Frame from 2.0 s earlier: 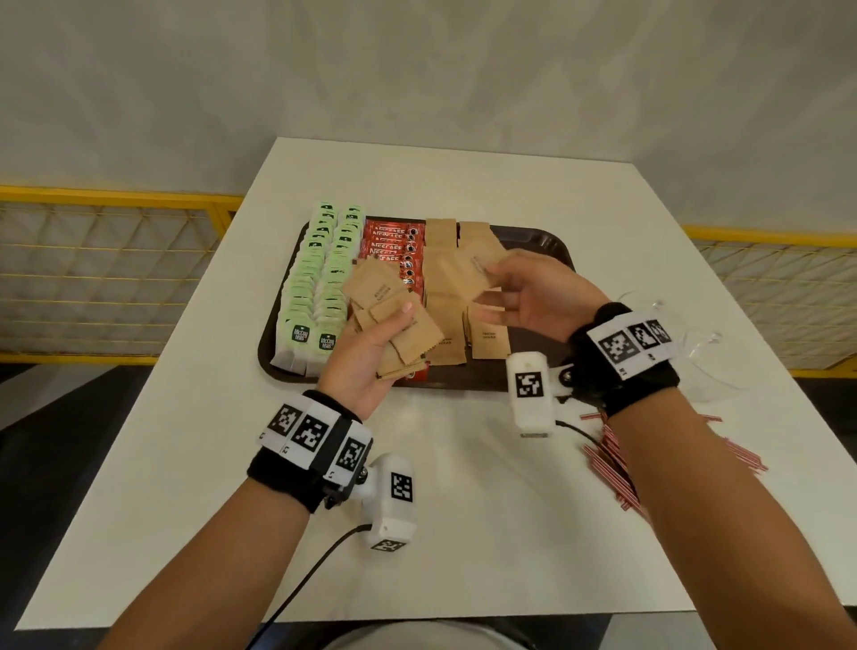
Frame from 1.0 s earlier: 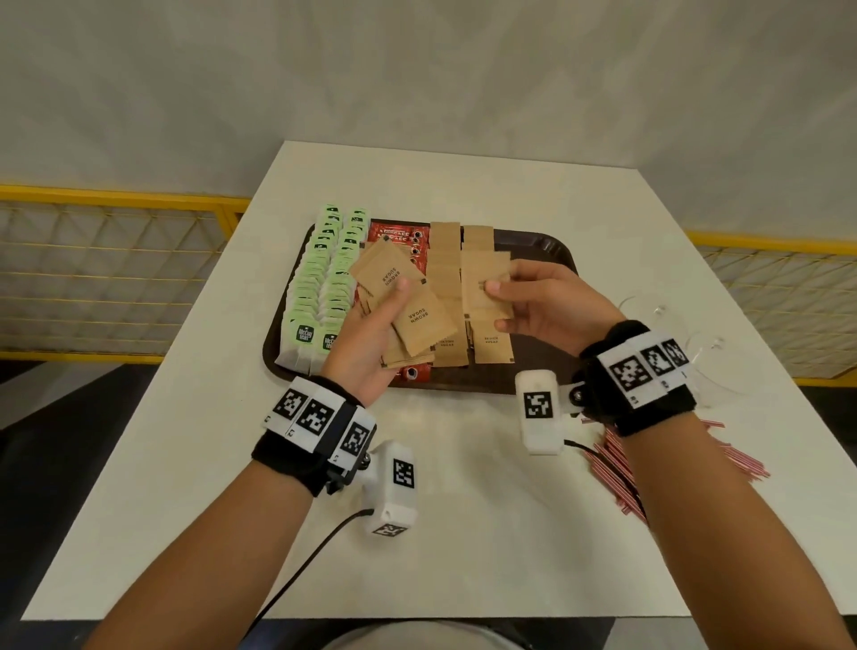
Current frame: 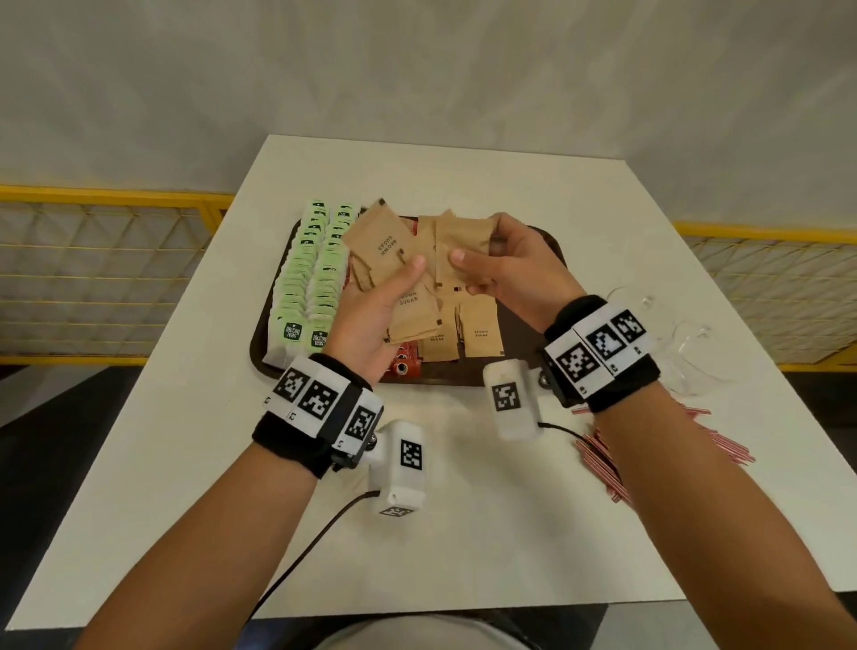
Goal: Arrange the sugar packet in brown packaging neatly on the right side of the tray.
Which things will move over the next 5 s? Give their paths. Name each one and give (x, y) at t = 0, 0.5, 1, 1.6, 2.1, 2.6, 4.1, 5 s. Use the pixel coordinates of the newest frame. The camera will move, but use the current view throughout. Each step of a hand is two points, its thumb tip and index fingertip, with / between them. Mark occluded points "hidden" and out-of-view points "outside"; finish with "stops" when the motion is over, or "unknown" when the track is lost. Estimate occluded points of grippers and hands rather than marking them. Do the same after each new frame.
bunch of brown sugar packets: (394, 271) (346, 284) (330, 304) (371, 311) (383, 316) (403, 311) (356, 318) (394, 318)
few brown sugar packets: (465, 249) (466, 275) (451, 325) (493, 344) (485, 343) hidden hidden hidden
brown sugar packet: hidden hidden hidden hidden hidden (429, 333) (473, 343) hidden
left hand: (425, 262)/(421, 246) (375, 277)/(361, 254) (359, 295)/(346, 276) (383, 295)/(382, 282) (393, 297)/(398, 287) (404, 291)/(430, 292) (374, 309)/(365, 295) (408, 304)/(424, 294)
right hand: (450, 256)/(461, 238) (463, 278)/(473, 258) (447, 340)/(462, 329) (490, 348)/(506, 341) (487, 342)/(504, 343) (413, 328)/(435, 327) (467, 345)/(487, 338) (422, 340)/(431, 323)

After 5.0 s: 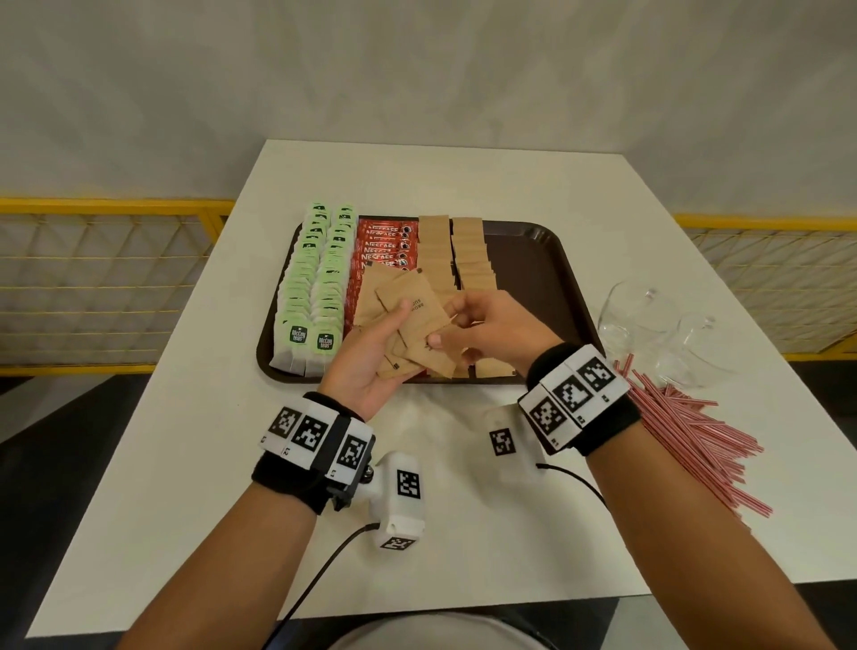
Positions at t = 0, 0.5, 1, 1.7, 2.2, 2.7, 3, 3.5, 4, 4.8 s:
bunch of brown sugar packets: (399, 319) (403, 320) (400, 307) (398, 322) (346, 318) (351, 317) (375, 321) (386, 317) (401, 322) (382, 346)
few brown sugar packets: (426, 322) (451, 291) (456, 343) (494, 296) (464, 333) (470, 339) (487, 334) (488, 350) stops
few brown sugar packets: hidden hidden hidden hidden hidden hidden hidden hidden (419, 312) (451, 289)
left hand: (413, 304)/(428, 294) (424, 326)/(424, 296) (430, 318)/(437, 298) (417, 323)/(411, 297) (381, 310)/(371, 293) (382, 307)/(376, 295) (387, 300)/(393, 298) (388, 294)/(398, 291) (389, 285)/(427, 288) (393, 303)/(401, 294)
right hand: (428, 339)/(435, 323) (454, 296)/(472, 297) (454, 345)/(448, 344) (497, 283)/(490, 282) (473, 330)/(470, 315) (480, 348)/(471, 333) (500, 334)/(491, 320) (490, 343)/(498, 337) (428, 315)/(434, 309) (464, 280)/(468, 268)

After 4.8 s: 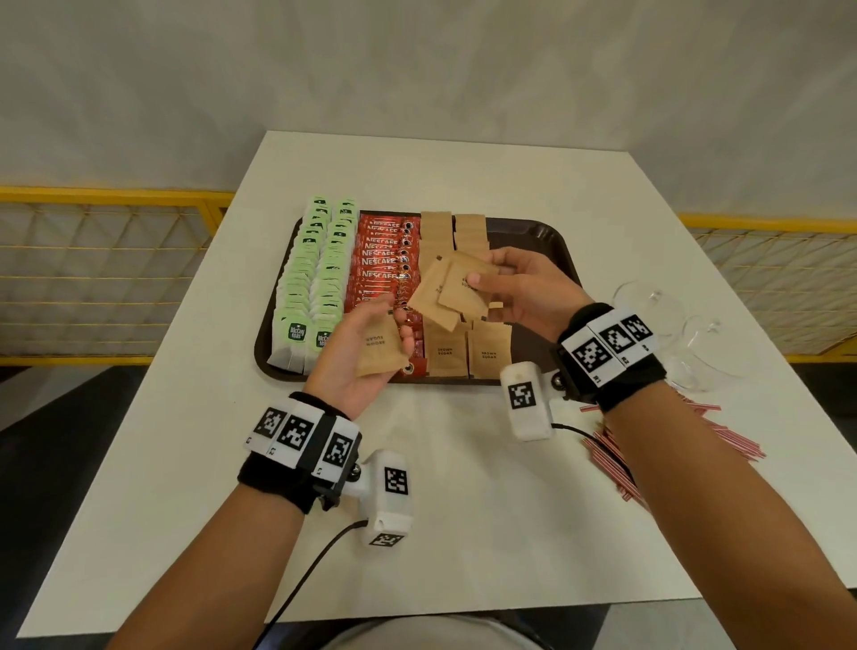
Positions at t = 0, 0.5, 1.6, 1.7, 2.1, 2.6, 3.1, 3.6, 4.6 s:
bunch of brown sugar packets: (382, 346) (382, 337) (428, 316) (428, 304) (391, 310) (399, 313) (437, 329) (448, 354) (453, 350)
few brown sugar packets: (453, 288) (459, 344) (470, 325) (464, 325) (456, 351) (479, 347) (489, 352) stops
left hand: (393, 302)/(402, 293) (389, 304)/(393, 294) (435, 314)/(444, 318) (435, 306)/(441, 299) (401, 309)/(409, 274) (407, 324)/(404, 293) (431, 322)/(442, 300) (449, 349)/(466, 321) (461, 362)/(460, 306)
right hand: (467, 280)/(471, 267) (459, 334)/(456, 318) (467, 314)/(473, 302) (460, 317)/(469, 302) (455, 347)/(471, 327) (482, 329)/(487, 330) (484, 341)/(483, 330) (485, 369)/(502, 333) (484, 369)/(503, 328)

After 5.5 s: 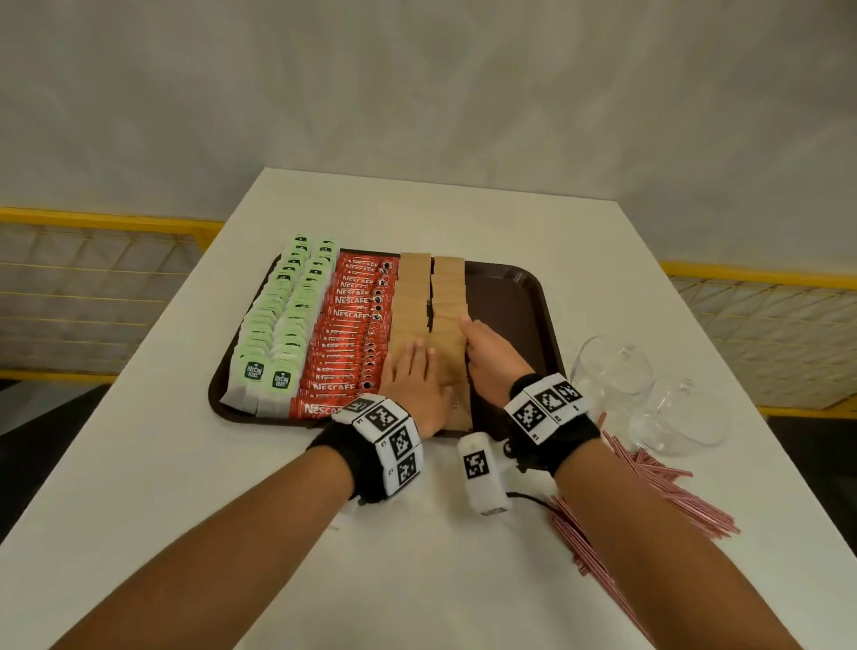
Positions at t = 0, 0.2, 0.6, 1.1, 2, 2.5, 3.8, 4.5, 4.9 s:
left hand: (449, 382)/(431, 343) (452, 375)/(435, 336) (451, 374)/(439, 339) (451, 374)/(440, 339) (431, 399)/(445, 351) (409, 412)/(416, 369) (449, 403)/(442, 358) stops
right hand: (451, 309)/(460, 324) (463, 290)/(479, 299) (461, 272)/(475, 285) (445, 282)/(451, 299) (454, 246)/(466, 272) (456, 423)/(464, 379) (470, 282)/(480, 292) (454, 255)/(456, 272) (449, 251)/(457, 267)

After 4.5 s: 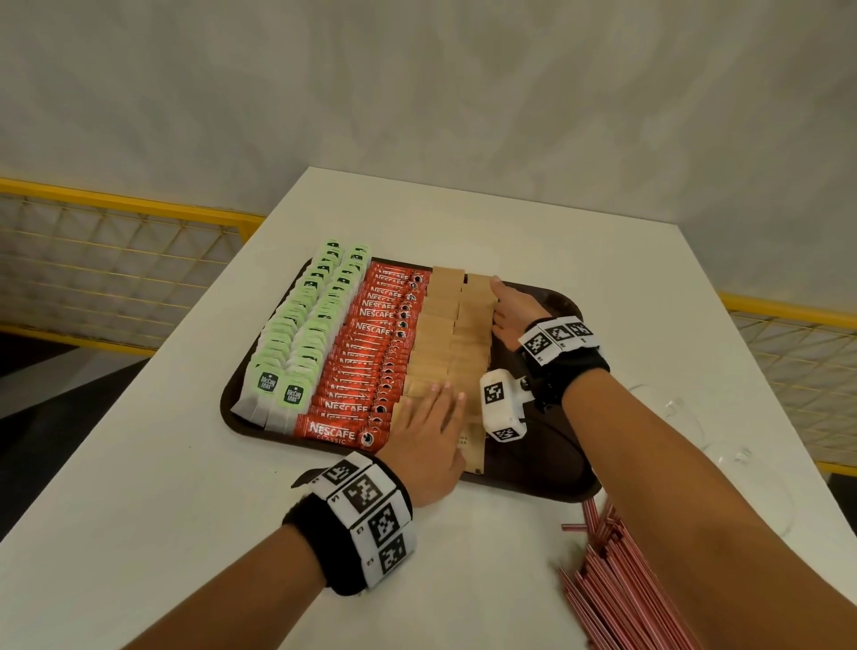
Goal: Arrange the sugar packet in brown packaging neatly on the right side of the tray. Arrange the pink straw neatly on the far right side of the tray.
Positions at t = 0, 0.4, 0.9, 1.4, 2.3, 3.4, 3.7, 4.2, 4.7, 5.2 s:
bundle of pink straws: hidden hidden hidden hidden hidden (654, 578) (643, 571) (626, 559) (656, 525) (633, 455)
pile of pink straws: (621, 587) (621, 587) (621, 587) (621, 587) (621, 587) (659, 646) (669, 649) outside (658, 629) (658, 629)
left hand: (461, 443)/(462, 386) (460, 442)/(464, 383) (453, 438)/(444, 386) (439, 447)/(430, 391) (420, 429)/(433, 374) (601, 557)/(587, 494) (631, 614)/(608, 529) (610, 622)/(596, 521) (617, 530)/(601, 490) (519, 443)/(561, 469)
right hand: (488, 276)/(489, 292) (484, 271)/(491, 286) (476, 293)/(488, 305) (497, 358)/(512, 358) (495, 426)/(505, 402) (653, 594)/(687, 528) (627, 614)/(683, 545) (630, 563)/(640, 526) (660, 547)/(658, 530) (625, 423)/(646, 412)

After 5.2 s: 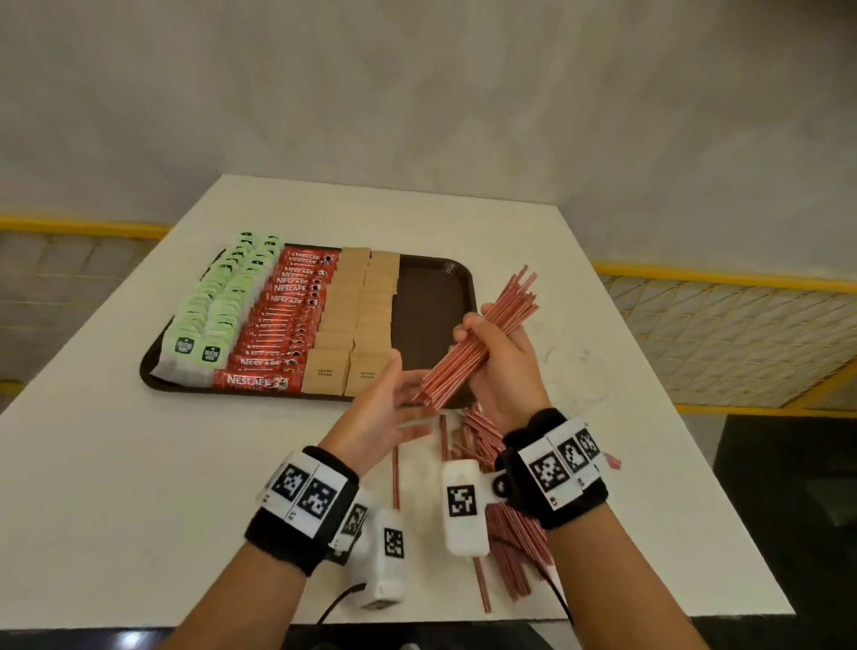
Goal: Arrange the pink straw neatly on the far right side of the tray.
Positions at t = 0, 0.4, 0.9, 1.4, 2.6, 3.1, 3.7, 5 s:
bundle of pink straws: (477, 340) (419, 346) (372, 337) (361, 322) (419, 289) (406, 293) (407, 287) (386, 287)
pile of pink straws: (509, 516) (509, 516) (509, 516) (509, 516) (509, 516) (509, 516) (509, 516) (477, 478)
left hand: (399, 351)/(439, 374) (369, 351)/(413, 359) (353, 358)/(385, 354) (331, 347)/(362, 340) (367, 401)/(385, 384) (372, 399)/(386, 388) (364, 391)/(383, 390) (387, 459)/(391, 428)
right hand: (469, 318)/(480, 305) (395, 330)/(402, 319) (345, 294)/(365, 241) (333, 284)/(331, 279) (403, 295)/(417, 281) (396, 301)/(412, 289) (404, 319)/(409, 321) (442, 494)/(491, 440)

